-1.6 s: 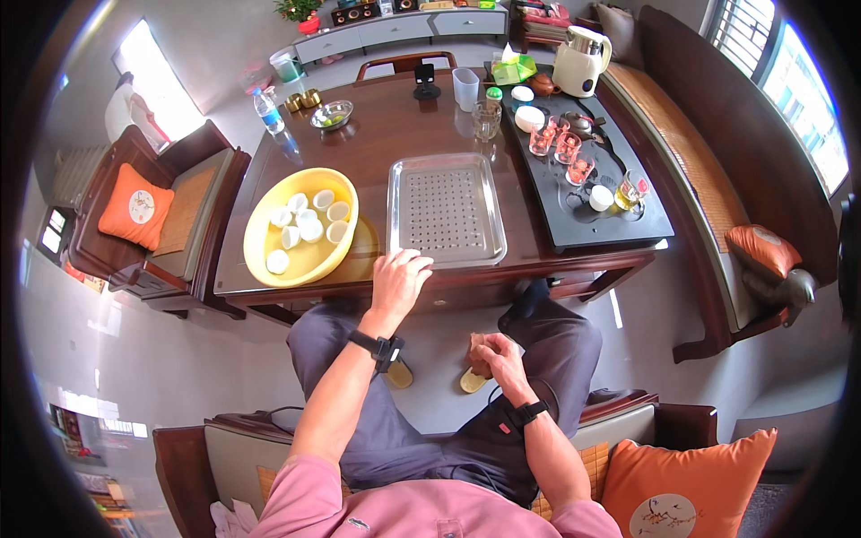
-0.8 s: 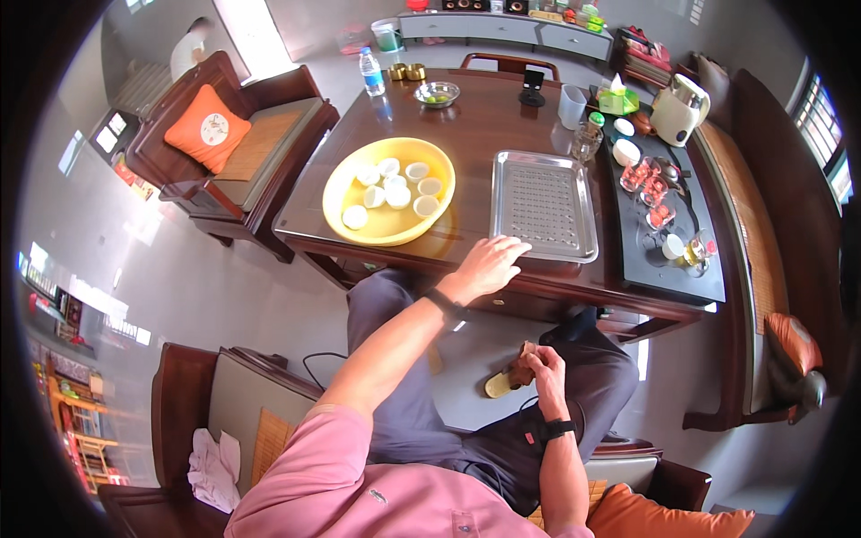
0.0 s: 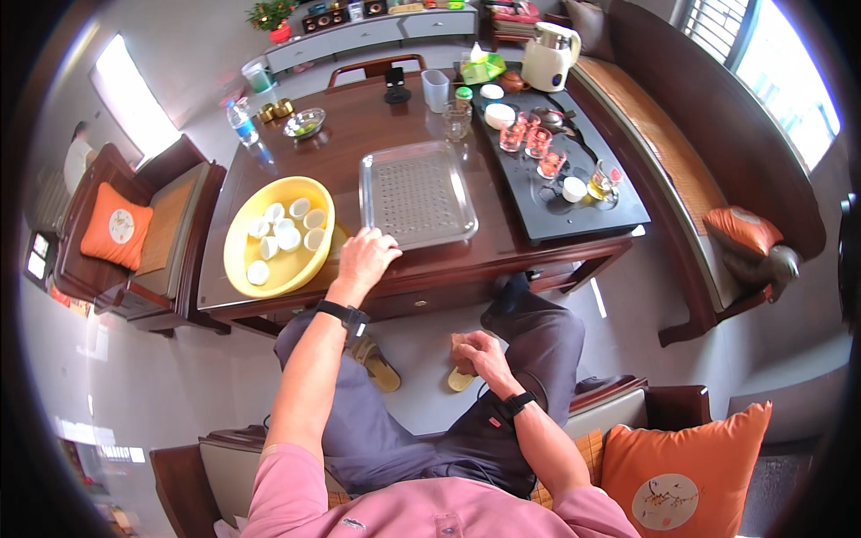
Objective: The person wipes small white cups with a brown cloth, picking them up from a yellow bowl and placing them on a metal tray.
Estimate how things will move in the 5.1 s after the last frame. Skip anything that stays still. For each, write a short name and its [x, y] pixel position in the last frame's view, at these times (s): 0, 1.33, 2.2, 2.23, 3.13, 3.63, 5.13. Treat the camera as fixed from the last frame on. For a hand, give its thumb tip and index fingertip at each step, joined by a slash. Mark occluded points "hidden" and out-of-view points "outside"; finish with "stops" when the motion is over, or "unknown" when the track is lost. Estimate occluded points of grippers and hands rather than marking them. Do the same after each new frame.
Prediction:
small white cup: [313, 239] hidden hidden hidden [297, 249] hidden hidden
brown cloth: [461, 352] [426, 350] [427, 365] [428, 364] [427, 370] stops
left hand: [399, 253]/[391, 249] [316, 253]/[320, 245] [295, 265]/[289, 265] [295, 266]/[290, 266] [289, 241]/[295, 239] [289, 273]/[286, 259] [308, 264]/[299, 269]
right hand: [459, 347]/[460, 342] [434, 339]/[429, 342] [423, 358]/[421, 356] [424, 358]/[422, 357] [423, 364]/[423, 363] stops

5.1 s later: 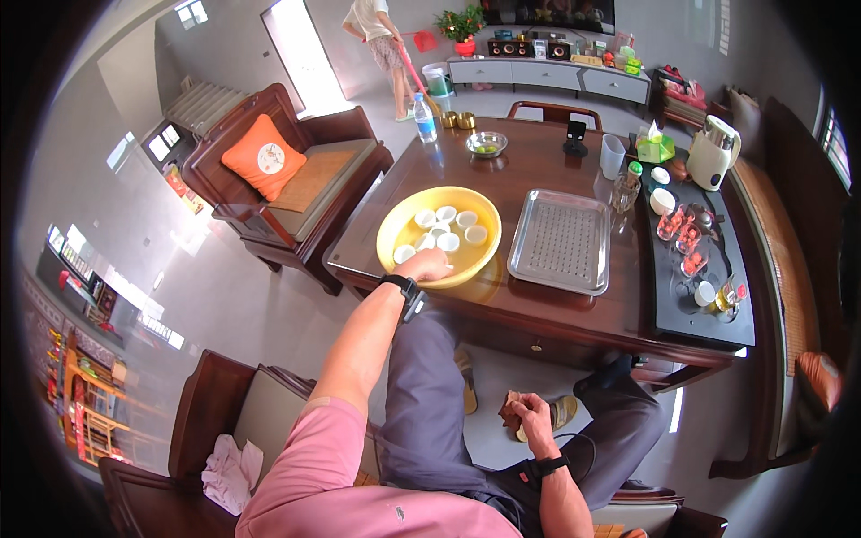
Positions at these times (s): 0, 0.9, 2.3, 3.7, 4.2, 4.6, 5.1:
small white cup: hidden hidden [445, 234] [561, 281] [556, 277] [551, 279] [552, 270]
brown cloth: [513, 410] [512, 412] [525, 408] [572, 270] [568, 290] [565, 280] [561, 277]
left hand: [453, 271]/[441, 271] [455, 271]/[447, 273] [442, 232]/[446, 232] [552, 298]/[551, 290] [551, 293]/[554, 286] [551, 306]/[554, 296] [549, 286]/[548, 284]
right hand: [513, 403]/[512, 403] [513, 403]/[512, 403] [523, 400]/[523, 398] [585, 273]/[572, 263] [578, 278]/[560, 271] [568, 285]/[561, 272] [559, 291]/[560, 276]

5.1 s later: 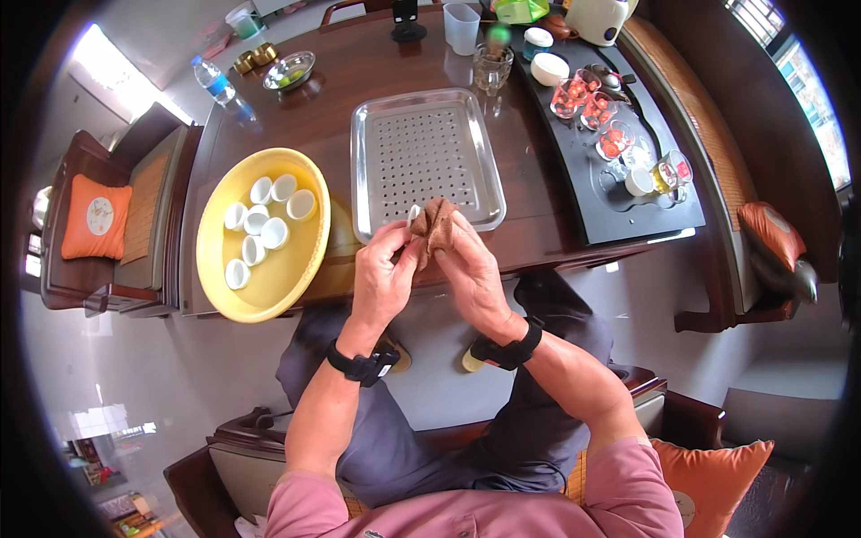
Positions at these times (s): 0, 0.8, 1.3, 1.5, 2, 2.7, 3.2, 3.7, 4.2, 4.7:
small white cup: [417, 219] [416, 237] [384, 214] [383, 212] [425, 246] [430, 228] [428, 229] [427, 234] [423, 238] [445, 238]
brown cloth: [435, 226] [447, 218] [425, 269] [411, 286] [472, 227] [458, 229] [461, 224] [458, 226] [449, 221] [448, 207]
left hand: [422, 244]/[420, 240] [398, 229]/[409, 236] [364, 211]/[382, 213] [362, 208]/[380, 209] [419, 241]/[418, 235] [442, 251]/[431, 210] [444, 249]/[431, 212] [444, 253]/[427, 213] [447, 258]/[422, 214] [447, 267]/[442, 245]
right hand: [439, 248]/[432, 223] [454, 232]/[439, 219] [453, 290]/[434, 263] [441, 306]/[420, 291] [481, 241]/[481, 216] [454, 241]/[462, 222] [455, 234]/[461, 213] [450, 227]/[454, 212] [459, 220]/[460, 208] [458, 218]/[449, 199]

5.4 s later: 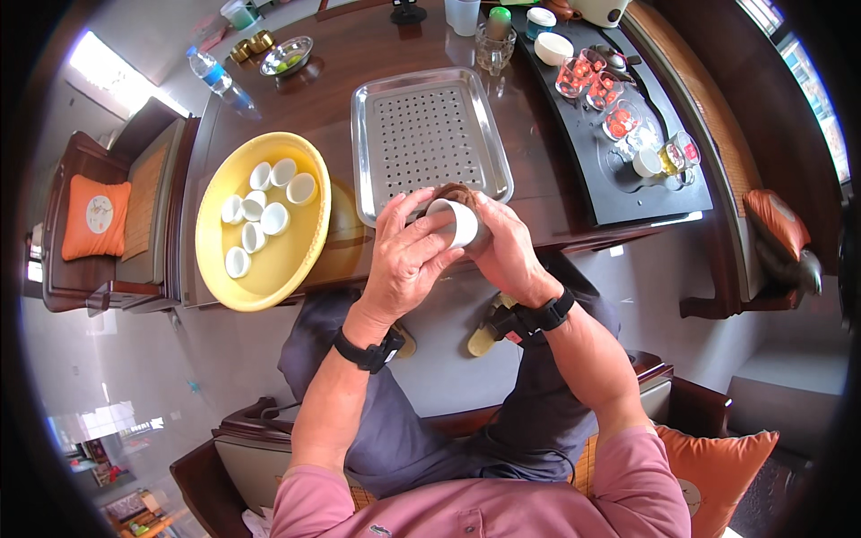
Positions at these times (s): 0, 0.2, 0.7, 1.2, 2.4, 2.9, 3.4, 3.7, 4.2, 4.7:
small white cup: [452, 222] [446, 211] [417, 203] [445, 227] [438, 216] [440, 213] [441, 217] [445, 226] [407, 222] [396, 209]
brown cloth: [459, 200] [462, 200] [445, 212] [446, 202] [468, 210] [472, 212] [474, 209] [466, 206] [423, 214] [460, 216]
left hand: [457, 249]/[451, 235] [452, 233]/[444, 224] [413, 215]/[427, 209] [450, 252]/[446, 239] [444, 227]/[441, 207] [425, 209]/[445, 215] [460, 238]/[442, 197] [456, 243]/[444, 200] [388, 199]/[424, 204] [371, 189]/[398, 204]
right hand: [480, 192]/[445, 191] [476, 199]/[449, 189] [445, 235]/[447, 202] [464, 203]/[437, 194] [456, 225]/[459, 201] [461, 222]/[470, 200] [463, 213]/[469, 195] [473, 200]/[466, 195] [442, 252]/[429, 213] [451, 246]/[458, 223]

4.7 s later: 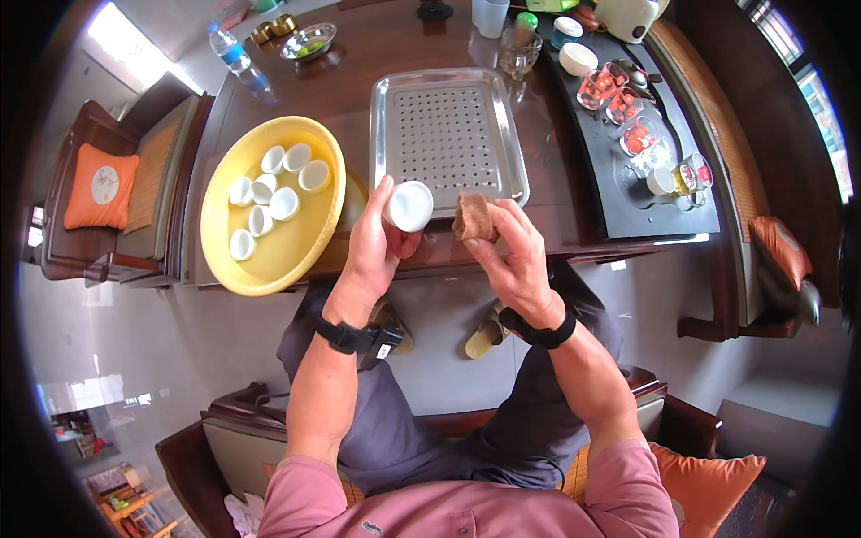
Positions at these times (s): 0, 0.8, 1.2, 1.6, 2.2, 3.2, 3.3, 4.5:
small white cup: [409, 206] [410, 218] [431, 252] [425, 228] [430, 225] [434, 215] [434, 215] [462, 216]
brown cloth: [474, 218] [425, 243] [446, 234] [495, 198] [458, 242] [463, 204] [463, 204] [493, 207]
left hand: [385, 183]/[411, 200] [399, 206]/[420, 217] [416, 209]/[444, 217] [402, 199]/[437, 221] [420, 209]/[439, 206] [451, 231]/[435, 194] [450, 232]/[434, 195] [473, 247]/[456, 198]
right hand: [463, 247]/[472, 224] [431, 265]/[431, 257] [453, 243]/[453, 218] [491, 212]/[496, 185] [453, 250]/[455, 257] [465, 229]/[455, 202] [464, 229]/[455, 203] [488, 222]/[495, 204]

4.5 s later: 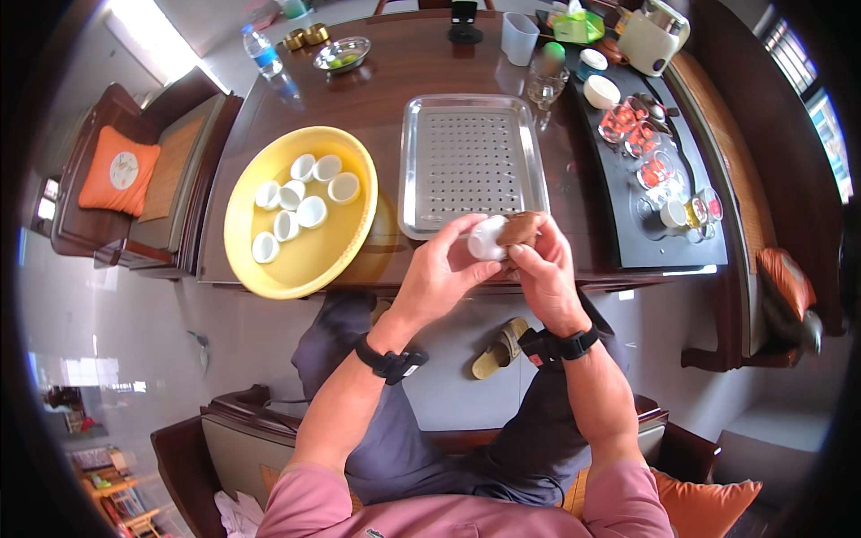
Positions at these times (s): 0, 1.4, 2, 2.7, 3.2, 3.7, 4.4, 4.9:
small white cup: [487, 238] hidden [475, 237] [459, 223] [472, 231] [476, 226] [468, 226] [467, 232]
brown cloth: [518, 231] [490, 260] [491, 240] [481, 229] [488, 236] [501, 216] [500, 249] [506, 219]
left hand: [496, 268]/[483, 220] [493, 288]/[489, 275] [490, 269]/[480, 258] [462, 232]/[474, 237] [482, 268]/[489, 243] [478, 255]/[483, 244] [474, 252]/[471, 228] [469, 258]/[462, 210]
right hand: [512, 245]/[520, 229] [501, 240]/[480, 241] [507, 231]/[488, 219] [472, 266]/[474, 224] [480, 255]/[479, 227] [483, 259]/[483, 238] [497, 240]/[489, 241] [505, 254]/[496, 231]

